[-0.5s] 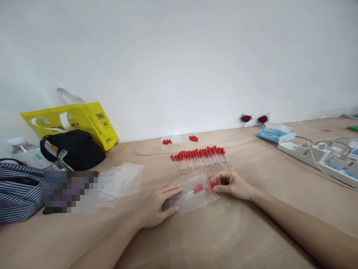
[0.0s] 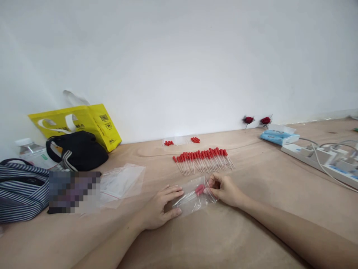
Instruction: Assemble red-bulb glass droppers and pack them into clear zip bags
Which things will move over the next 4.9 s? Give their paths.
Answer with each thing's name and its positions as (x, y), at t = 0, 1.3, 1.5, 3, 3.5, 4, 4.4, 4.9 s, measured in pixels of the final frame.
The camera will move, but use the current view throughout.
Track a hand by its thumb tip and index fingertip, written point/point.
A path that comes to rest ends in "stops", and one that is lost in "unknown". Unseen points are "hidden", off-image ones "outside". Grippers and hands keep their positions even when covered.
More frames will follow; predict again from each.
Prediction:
red-bulb glass dropper: hidden (208, 151) (220, 161) (197, 195) stops
right hand: (205, 191)/(210, 188) (212, 139)/(212, 144) (228, 146)/(227, 148) (207, 195)/(212, 195) (202, 194)/(205, 197) (201, 154)/(202, 156) (196, 149)/(198, 151) (231, 158)/(231, 162)

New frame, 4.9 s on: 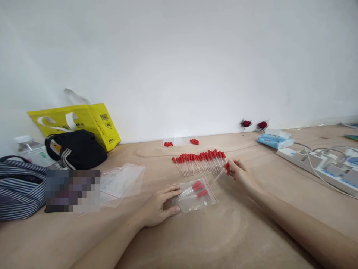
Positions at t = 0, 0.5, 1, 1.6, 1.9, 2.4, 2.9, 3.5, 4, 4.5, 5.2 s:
red-bulb glass dropper: (220, 174) (203, 190) (198, 195) (194, 196) hidden hidden hidden hidden hidden hidden hidden
red-bulb glass dropper: hidden hidden hidden hidden hidden hidden (209, 155) (221, 178) (221, 185) (224, 178) (220, 183)
right hand: (229, 160)/(230, 165) (214, 185)/(215, 184) (207, 194)/(206, 192) (209, 193)/(207, 198) (211, 165)/(213, 169) (203, 158)/(203, 154) (208, 149)/(207, 149) (225, 170)/(227, 165) (223, 176)/(225, 173) (227, 172)/(230, 170) (223, 177)/(226, 175)

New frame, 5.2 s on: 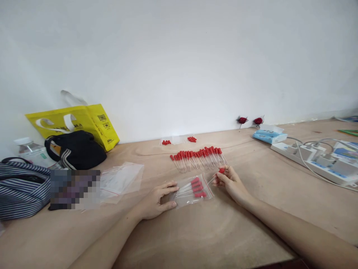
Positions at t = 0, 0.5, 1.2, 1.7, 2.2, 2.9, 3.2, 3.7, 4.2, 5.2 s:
clear zip bag: (191, 191) (190, 191) (191, 192) (192, 192) (196, 190) (160, 167) (156, 167) stops
clear zip bag: hidden hidden hidden hidden hidden hidden hidden (113, 184) (179, 200) (186, 195)
red-bulb glass dropper: (215, 177) (201, 189) (194, 193) hidden hidden hidden hidden hidden hidden hidden
right hand: (217, 171)/(221, 170) (208, 192)/(203, 190) (205, 195)/(207, 190) (207, 191)/(210, 196) (210, 180)/(213, 186) (211, 183)/(215, 190) (211, 185)/(215, 191) (211, 185)/(215, 192) (211, 185)/(214, 191) (206, 216)/(197, 202)

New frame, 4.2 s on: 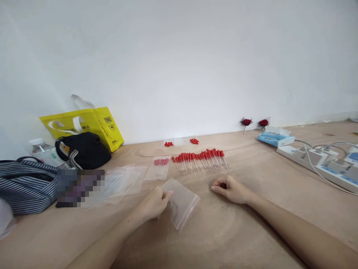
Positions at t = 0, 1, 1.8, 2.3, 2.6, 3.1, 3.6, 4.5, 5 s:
clear zip bag: (179, 203) (186, 198) (188, 197) (190, 196) (191, 197) (190, 197) (190, 196) stops
red-bulb glass dropper: hidden hidden hidden hidden hidden (214, 173) (200, 188) (191, 194) (191, 194)
left hand: (170, 191)/(163, 207) (185, 212)/(189, 189) (181, 207)/(186, 189) (182, 206)/(186, 189) (182, 206)/(185, 190) (181, 206)/(184, 186) (176, 214)/(180, 188) (177, 207)/(183, 196) (176, 209)/(181, 197)
right hand: (212, 189)/(215, 195) (205, 221)/(196, 206) (206, 206)/(200, 200) (195, 162)/(195, 156) (195, 162)/(194, 155) (213, 168)/(218, 157) (207, 181)/(207, 179) (198, 158)/(195, 158) (192, 153)/(192, 152)

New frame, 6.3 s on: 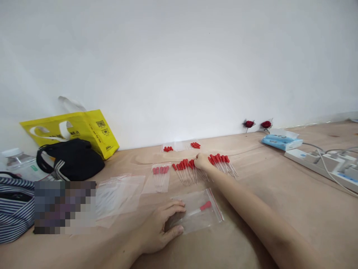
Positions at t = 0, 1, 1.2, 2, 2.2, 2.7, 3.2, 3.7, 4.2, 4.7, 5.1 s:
red-bulb glass dropper: (196, 169) (215, 190) (205, 201) (201, 218) (200, 219) (200, 219) (200, 219) (200, 219) hidden hidden hidden
red-bulb glass dropper: hidden hidden hidden hidden hidden hidden (222, 172) (212, 191) (197, 204) hidden hidden
right hand: (194, 161)/(193, 162) (227, 174)/(228, 180) (213, 192)/(216, 194) (210, 213)/(212, 211) (211, 189)/(212, 188) (192, 163)/(193, 163) (227, 158)/(225, 157) (220, 181)/(222, 180) (207, 201)/(208, 206) (203, 168)/(202, 166) (200, 168)/(198, 164)

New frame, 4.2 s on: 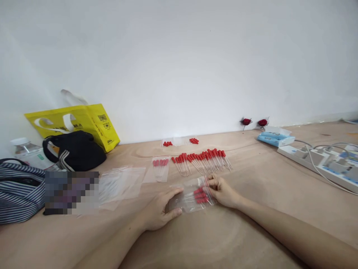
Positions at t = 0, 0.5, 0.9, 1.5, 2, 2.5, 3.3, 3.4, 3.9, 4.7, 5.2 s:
red-bulb glass dropper: hidden hidden hidden (221, 171) (220, 171) (206, 182) (192, 192) hidden hidden hidden hidden
red-bulb glass dropper: hidden hidden hidden hidden hidden hidden hidden hidden hidden (221, 171) (205, 179)
left hand: (180, 211)/(183, 191) (180, 212)/(185, 196) (180, 212)/(185, 197) (181, 212)/(185, 196) (180, 211)/(183, 191) (180, 211)/(183, 191) (181, 211)/(185, 192) (181, 211)/(185, 193) (181, 211)/(186, 194) (179, 210)/(180, 200) (180, 210)/(184, 190)
right hand: (203, 189)/(203, 194) (200, 161)/(200, 159) (198, 162)/(196, 157) (222, 167)/(229, 164) (227, 165)/(231, 165) (215, 172)/(218, 172) (203, 188)/(203, 194) (205, 183)/(205, 188) (196, 162)/(194, 159) (219, 169)/(226, 161) (209, 174)/(212, 175)

